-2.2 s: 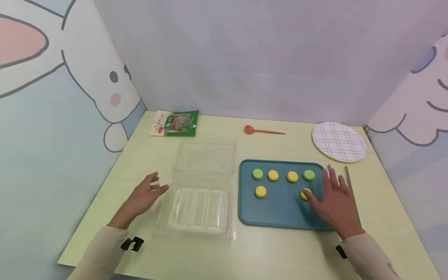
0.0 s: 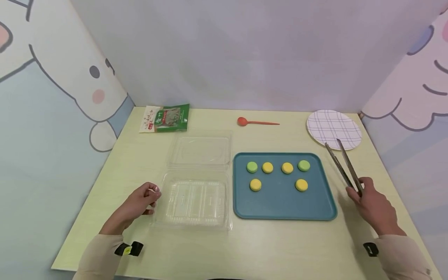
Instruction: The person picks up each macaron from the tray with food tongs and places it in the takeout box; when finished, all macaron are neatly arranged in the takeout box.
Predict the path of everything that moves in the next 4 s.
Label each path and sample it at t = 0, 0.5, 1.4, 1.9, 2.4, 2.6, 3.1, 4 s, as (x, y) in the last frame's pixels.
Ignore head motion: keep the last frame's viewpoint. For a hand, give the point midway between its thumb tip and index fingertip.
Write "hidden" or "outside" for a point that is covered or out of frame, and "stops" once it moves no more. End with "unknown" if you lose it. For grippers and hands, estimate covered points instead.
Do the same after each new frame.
metal food tongs: (347, 170) (334, 175) (332, 183) (332, 183) (327, 180) (321, 176) (306, 173) (282, 171)
green macaron: (304, 166) (304, 166) (304, 166) (304, 166) (299, 162) (293, 160) (277, 158) (253, 160)
right hand: (359, 187) (350, 190) (349, 201) (349, 201) (344, 197) (339, 194) (325, 190) (302, 184)

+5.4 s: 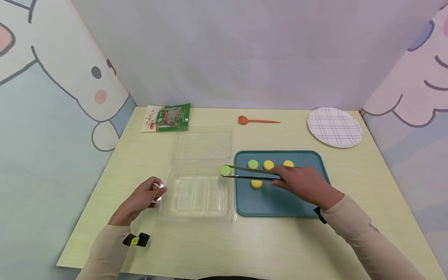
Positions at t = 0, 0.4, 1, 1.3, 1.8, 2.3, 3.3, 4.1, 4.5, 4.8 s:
metal food tongs: (254, 173) (250, 175) (242, 177) (239, 177) (237, 176) (236, 175) (236, 178) (254, 180) (261, 178) (266, 178)
green macaron: (225, 170) (222, 175) (216, 178) stops
right hand: (274, 184) (270, 184) (259, 183) (253, 181) (249, 180) (250, 181) (254, 185) (272, 190) (277, 189) (285, 189)

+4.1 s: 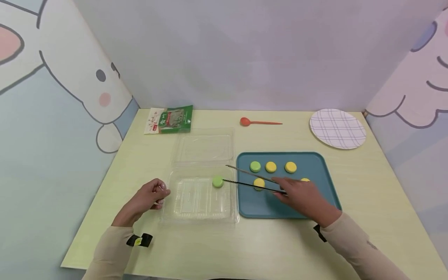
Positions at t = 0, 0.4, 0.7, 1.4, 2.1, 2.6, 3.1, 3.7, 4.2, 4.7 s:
metal food tongs: (256, 181) (263, 179) (268, 179) (293, 183) (309, 186) (315, 183) (317, 182) (317, 182) (316, 181) (312, 178)
right hand: (275, 191) (279, 190) (287, 190) (312, 198) (328, 203) (336, 200) (338, 198) (337, 198) (337, 197) (332, 192)

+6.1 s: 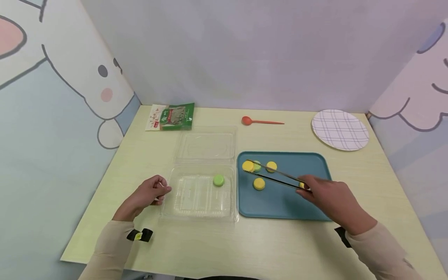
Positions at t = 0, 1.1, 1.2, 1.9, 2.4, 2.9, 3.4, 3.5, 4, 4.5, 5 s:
metal food tongs: (279, 177) (253, 185) (252, 186) (244, 194) (243, 199) (242, 198) (243, 199) (243, 199) (242, 197) (244, 193) (248, 189)
yellow macaron: (249, 166) (224, 181) (224, 182) (218, 193) (219, 200) (217, 199) (222, 204) stops
right hand: (302, 190) (277, 194) (276, 194) (268, 202) (264, 207) (262, 204) (264, 203) (263, 203) (262, 203) (264, 200) (267, 197)

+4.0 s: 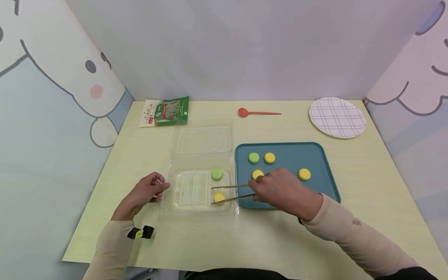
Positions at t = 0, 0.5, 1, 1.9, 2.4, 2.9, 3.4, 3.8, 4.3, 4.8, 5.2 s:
metal food tongs: (240, 191) (242, 187) (246, 183) (258, 181) (270, 181) (278, 182) (283, 184) (285, 184) stops
right hand: (260, 197) (262, 193) (265, 191) (277, 190) (289, 193) (296, 194) (302, 195) (304, 196) stops

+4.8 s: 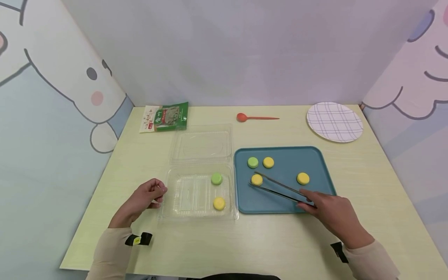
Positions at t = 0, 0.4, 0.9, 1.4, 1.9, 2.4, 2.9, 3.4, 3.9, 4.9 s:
metal food tongs: (283, 191) (284, 191) (283, 190) (283, 186) (271, 179) (252, 182) (240, 181) (233, 181) (227, 182) (226, 182)
yellow macaron: (257, 180) (257, 180) (256, 178) (255, 174) (242, 167) (221, 173) (212, 175) (207, 175) (201, 179) (201, 179)
right hand: (302, 203) (303, 203) (303, 201) (301, 198) (288, 191) (270, 193) (259, 192) (250, 191) (242, 191) (240, 190)

